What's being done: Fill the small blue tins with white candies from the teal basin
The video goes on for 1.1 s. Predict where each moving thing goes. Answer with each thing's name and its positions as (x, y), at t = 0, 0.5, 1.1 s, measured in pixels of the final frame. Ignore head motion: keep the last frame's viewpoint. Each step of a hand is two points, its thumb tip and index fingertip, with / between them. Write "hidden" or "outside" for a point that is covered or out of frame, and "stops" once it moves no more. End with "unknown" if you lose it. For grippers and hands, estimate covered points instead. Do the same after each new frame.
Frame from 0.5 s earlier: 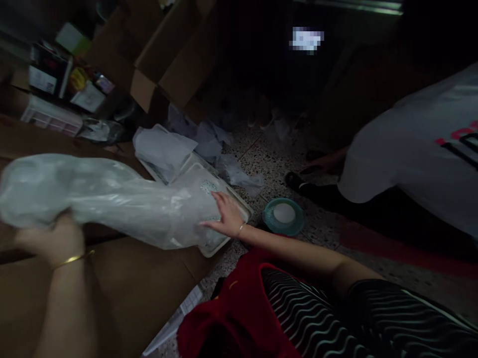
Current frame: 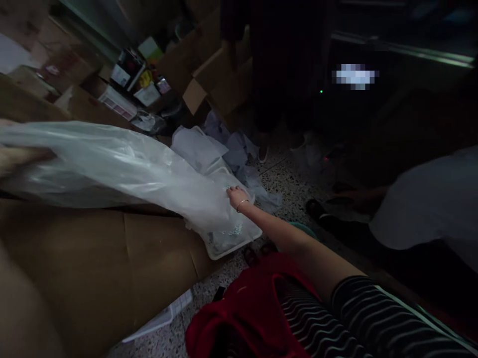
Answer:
large clear plastic bag of white candies: (138, 177) (137, 188) (180, 185)
right hand: (232, 195)/(227, 195) (218, 185)/(217, 171) (161, 115)/(164, 116)

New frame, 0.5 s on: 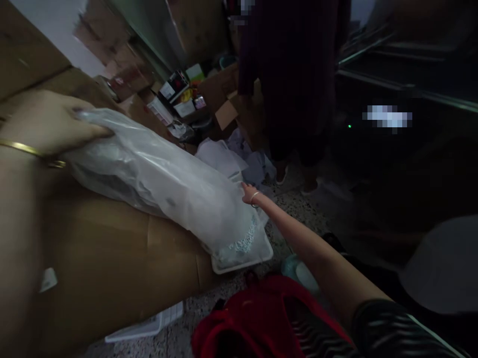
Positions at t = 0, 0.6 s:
large clear plastic bag of white candies: (168, 184) (213, 187)
right hand: (240, 196)/(240, 182) (215, 126)/(214, 127)

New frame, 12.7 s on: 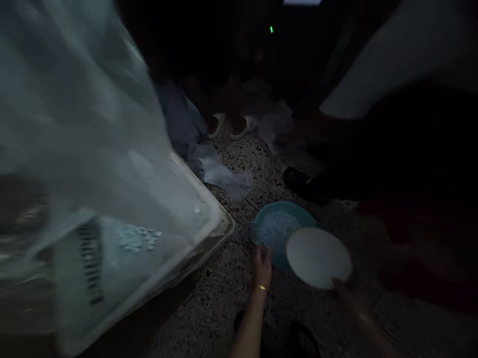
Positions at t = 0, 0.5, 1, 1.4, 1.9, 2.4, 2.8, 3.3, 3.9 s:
large clear plastic bag of white candies: (97, 179) (97, 179) (31, 185) outside hidden (15, 154) (3, 189) (20, 197) (56, 198)
yellow bowl with white inside: (318, 258) hidden hidden hidden hidden hidden (90, 148) (89, 175) (104, 176)

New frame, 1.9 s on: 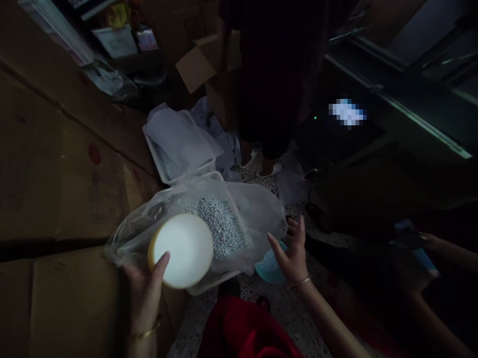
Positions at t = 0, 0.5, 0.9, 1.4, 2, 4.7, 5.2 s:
large clear plastic bag of white candies: (213, 221) (209, 218) (201, 230) (199, 230) (201, 227) (217, 222) (217, 222)
yellow bowl with white inside: (181, 250) (180, 258) (209, 198) (210, 216) (200, 205) (279, 253) (279, 254)
left hand: (170, 251)/(138, 242) (192, 271)/(150, 250) (212, 209)/(207, 194) (210, 226)/(208, 208) (199, 215)/(198, 199) (285, 262)/(276, 249) (285, 262)/(272, 250)
right hand: (269, 236)/(293, 217) (237, 190)/(234, 182) (240, 183)/(239, 184) (233, 183)/(234, 184) (234, 182)/(235, 184) unknown

